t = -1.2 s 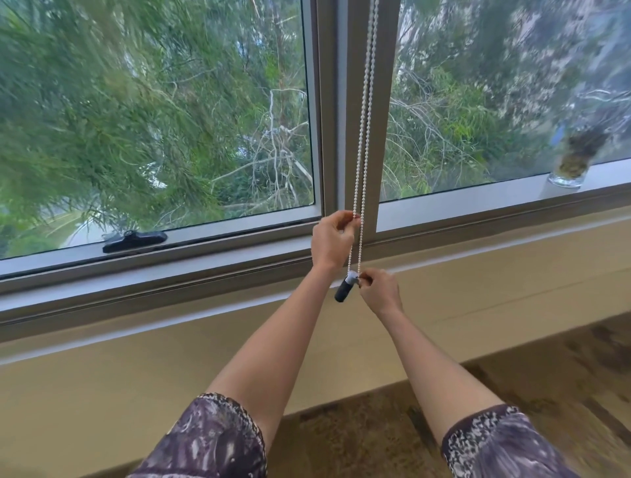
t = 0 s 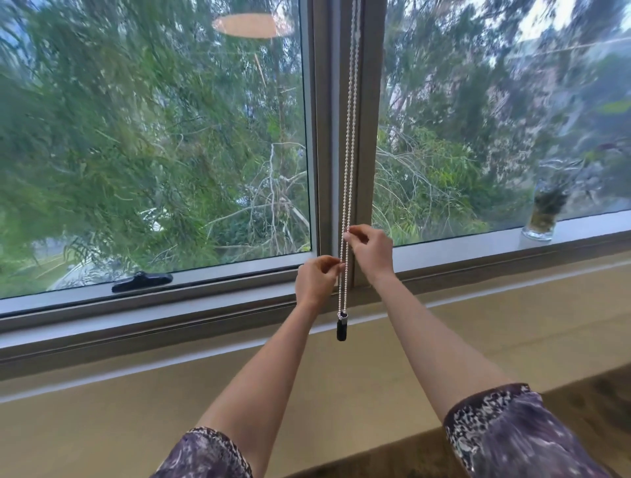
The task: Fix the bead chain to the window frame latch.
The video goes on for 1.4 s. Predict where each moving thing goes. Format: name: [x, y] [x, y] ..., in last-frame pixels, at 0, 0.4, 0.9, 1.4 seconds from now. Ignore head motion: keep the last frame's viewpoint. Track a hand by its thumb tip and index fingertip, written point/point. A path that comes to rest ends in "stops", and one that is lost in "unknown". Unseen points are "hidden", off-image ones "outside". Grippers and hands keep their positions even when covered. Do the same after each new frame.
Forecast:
white bead chain with black weight: [347, 222] [351, 224] [362, 184] [365, 154]
left hand: [344, 265]/[341, 265] [348, 238]/[347, 237] [366, 167]/[365, 162] [365, 140]/[372, 134]
right hand: [346, 234]/[348, 230] [353, 233]/[352, 231] [363, 185]/[363, 173] [372, 152]/[367, 144]

